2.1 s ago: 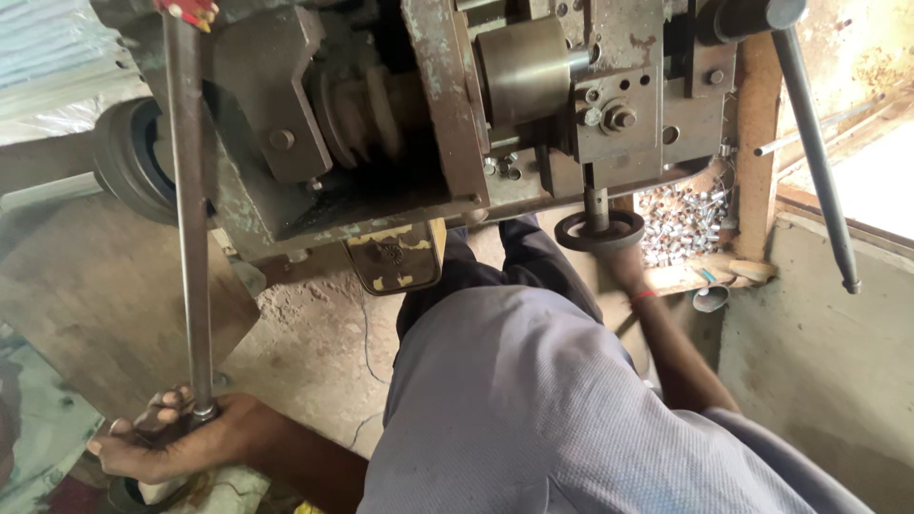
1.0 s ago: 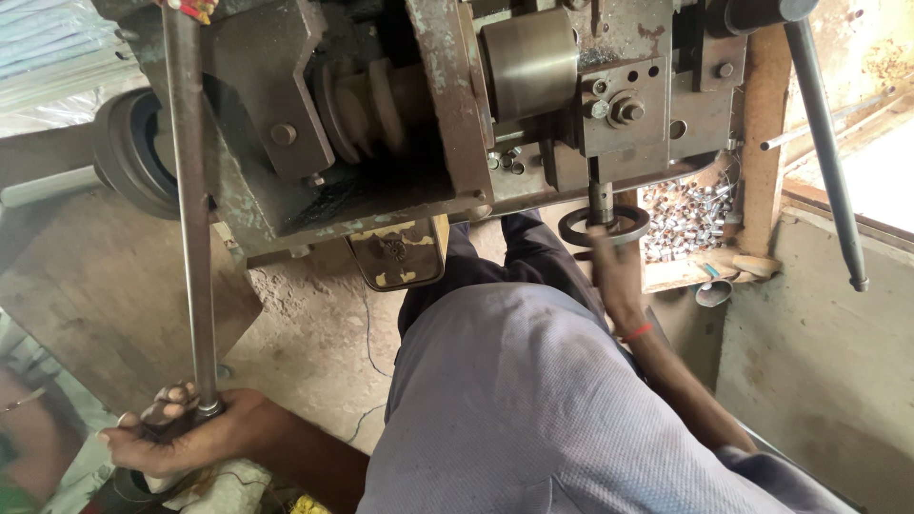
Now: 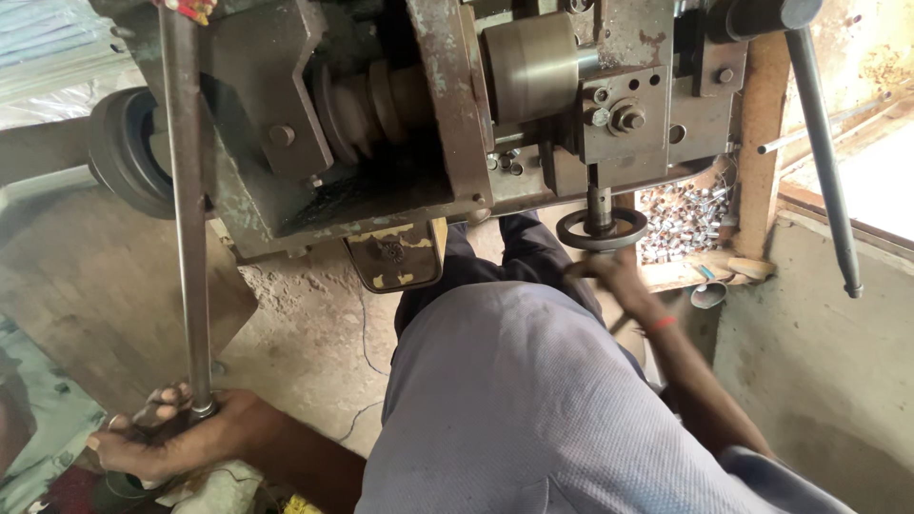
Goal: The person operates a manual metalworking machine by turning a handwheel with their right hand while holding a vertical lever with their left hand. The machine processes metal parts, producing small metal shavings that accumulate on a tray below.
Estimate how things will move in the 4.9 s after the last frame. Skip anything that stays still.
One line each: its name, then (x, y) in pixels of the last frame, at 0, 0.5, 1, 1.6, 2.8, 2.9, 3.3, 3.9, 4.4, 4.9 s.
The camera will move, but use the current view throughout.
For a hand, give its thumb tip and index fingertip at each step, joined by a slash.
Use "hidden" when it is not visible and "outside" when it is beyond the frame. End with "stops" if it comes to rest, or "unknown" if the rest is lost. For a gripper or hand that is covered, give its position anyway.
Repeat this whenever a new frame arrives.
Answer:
left hand: (136, 433)/(93, 431) (114, 455)/(111, 420) (113, 457)/(119, 417) (117, 460)/(117, 419) (108, 460)/(121, 423) (123, 457)/(112, 428) (133, 442)/(99, 437) (153, 424)/(107, 437) (175, 422)/(122, 451) (99, 463)/(119, 427)
right hand: (588, 255)/(576, 264) (639, 225)/(608, 236) (670, 213)/(622, 222) (608, 230)/(600, 230) (628, 228)/(600, 247) (657, 220)/(616, 228) (675, 213)/(625, 235) (594, 229)/(587, 226) (597, 235)/(583, 226) (585, 238)/(579, 237)

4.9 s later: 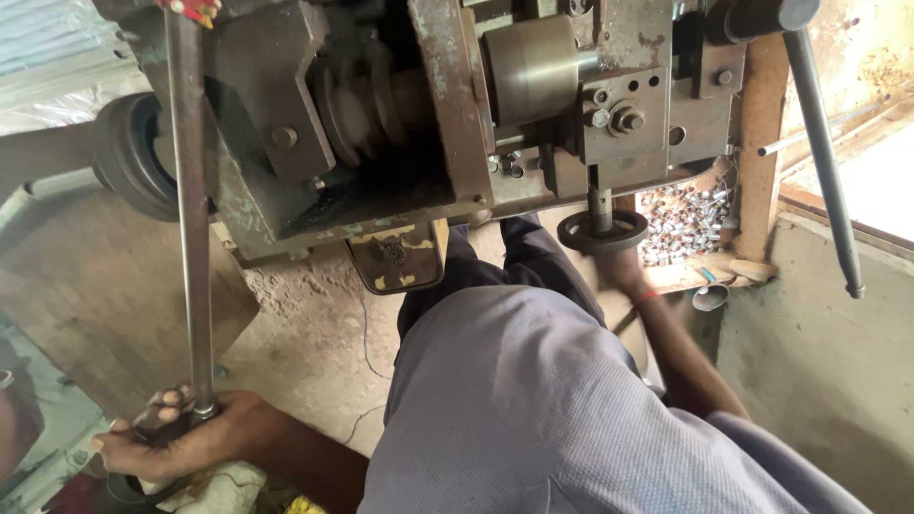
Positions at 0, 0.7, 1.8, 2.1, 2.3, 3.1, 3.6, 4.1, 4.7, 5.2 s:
left hand: (102, 458)/(121, 422) (137, 439)/(102, 425) (181, 406)/(122, 448) (146, 418)/(91, 439) (124, 447)/(106, 438) (149, 417)/(102, 430) (163, 407)/(104, 438) (181, 395)/(127, 439) (113, 446)/(88, 443) (136, 427)/(90, 444)
right hand: (588, 236)/(582, 235) (674, 209)/(625, 219) (597, 232)/(591, 222) (580, 255)/(572, 265) (611, 236)/(602, 228) (672, 210)/(625, 216) (566, 237)/(565, 238) (583, 231)/(575, 224) (600, 234)/(595, 225) (665, 216)/(620, 216)

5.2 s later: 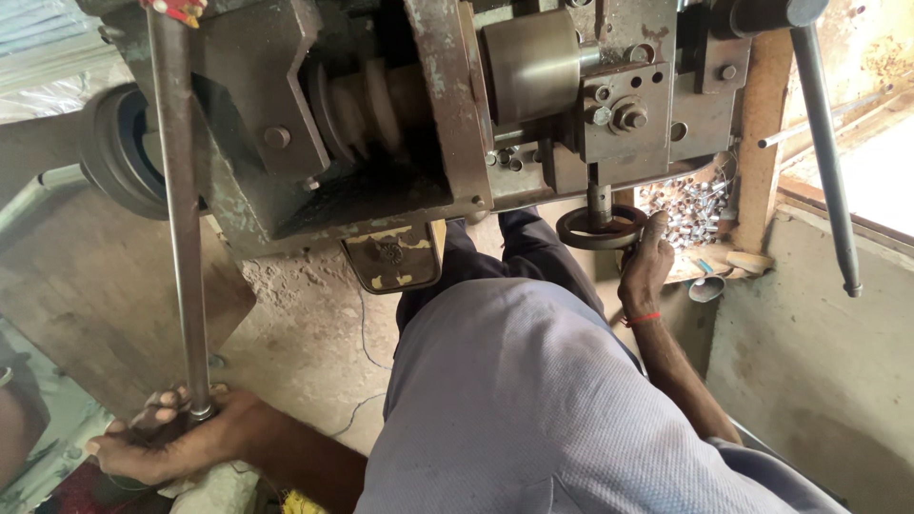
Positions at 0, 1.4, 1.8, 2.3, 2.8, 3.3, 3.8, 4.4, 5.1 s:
long steel lever: (183, 213) (201, 216) (186, 216) (185, 215) (185, 213) (184, 212) (192, 213) (184, 213) (184, 216)
left hand: (136, 431)/(90, 448) (196, 398)/(127, 445) (135, 438)/(96, 438) (130, 442)/(96, 432) (105, 458)/(115, 416) (143, 419)/(100, 429) (138, 436)/(97, 451) (151, 419)/(98, 441) (157, 413)/(99, 441)
right hand: (667, 216)/(621, 215) (601, 234)/(586, 226) (614, 238)/(601, 227) (664, 216)/(620, 220) (666, 214)/(624, 237) (625, 235)/(612, 248) (582, 241)/(574, 230) (604, 236)/(592, 256) (667, 218)/(626, 243)

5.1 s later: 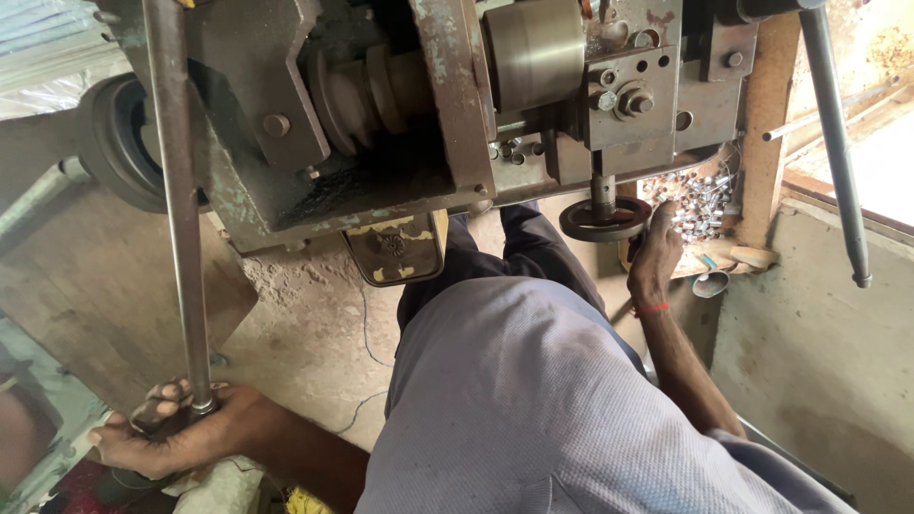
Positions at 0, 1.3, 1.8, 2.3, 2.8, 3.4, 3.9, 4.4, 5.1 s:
left hand: (155, 404)/(96, 432) (164, 398)/(105, 430) (102, 450)/(112, 406) (133, 426)/(96, 425) (148, 404)/(94, 429) (181, 391)/(118, 439) (127, 439)/(80, 442) (152, 408)/(93, 434) (142, 415)/(98, 424)
right hand: (671, 209)/(629, 235) (615, 236)/(605, 228) (663, 210)/(620, 213) (677, 202)/(626, 207) (573, 220)/(576, 228) (599, 224)/(586, 217) (581, 230)/(578, 226) (674, 207)/(625, 218) (587, 228)/(576, 241)

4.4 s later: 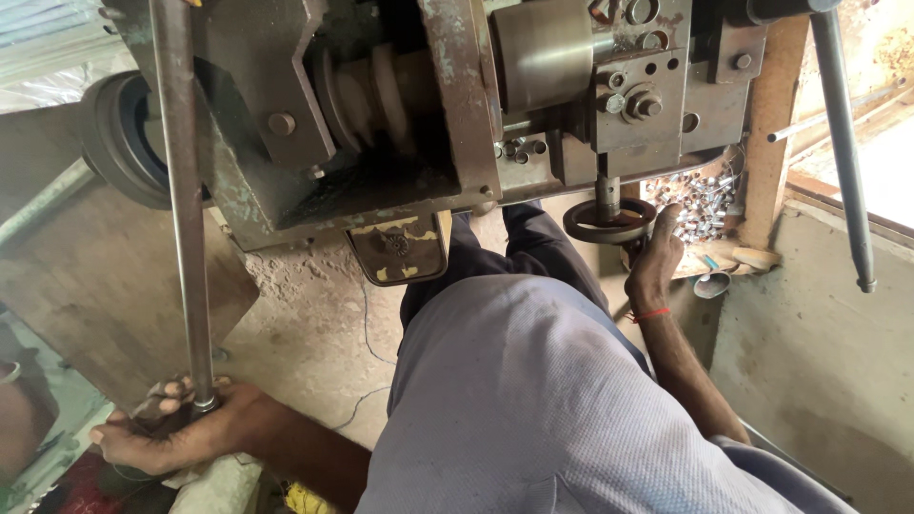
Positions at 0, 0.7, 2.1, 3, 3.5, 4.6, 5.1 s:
left hand: (157, 408)/(98, 435) (146, 415)/(102, 424) (151, 407)/(98, 429) (116, 445)/(116, 414) (157, 405)/(102, 433) (117, 446)/(114, 419) (151, 407)/(101, 429)
right hand: (678, 209)/(629, 218) (591, 229)/(579, 242) (619, 225)/(594, 244) (589, 238)/(587, 241) (575, 246)/(573, 252) (671, 211)/(627, 212) (683, 207)/(631, 215)

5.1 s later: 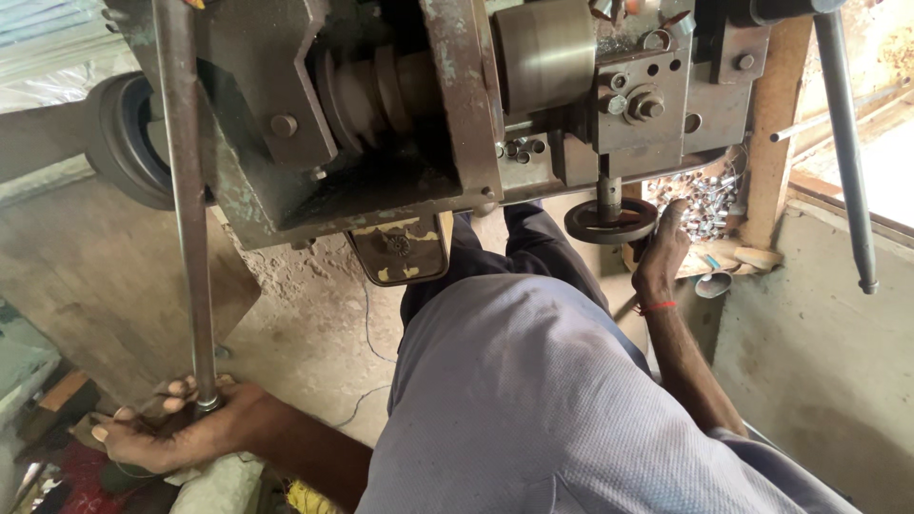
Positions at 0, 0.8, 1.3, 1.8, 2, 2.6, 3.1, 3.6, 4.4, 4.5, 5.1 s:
left hand: (151, 401)/(101, 423) (172, 391)/(112, 428) (119, 424)/(87, 429) (155, 399)/(101, 425) (150, 408)/(100, 424) (157, 405)/(103, 428) (171, 397)/(108, 432) (155, 400)/(96, 432) (156, 406)/(109, 422) stops
right hand: (687, 206)/(634, 213) (574, 239)/(569, 240) (619, 240)/(607, 233) (660, 217)/(622, 223) (675, 209)/(630, 211) (606, 231)/(590, 248) (578, 257)/(577, 260) (592, 248)/(583, 250) (680, 212)/(632, 218) (682, 209)/(632, 221) (565, 236)/(563, 234)

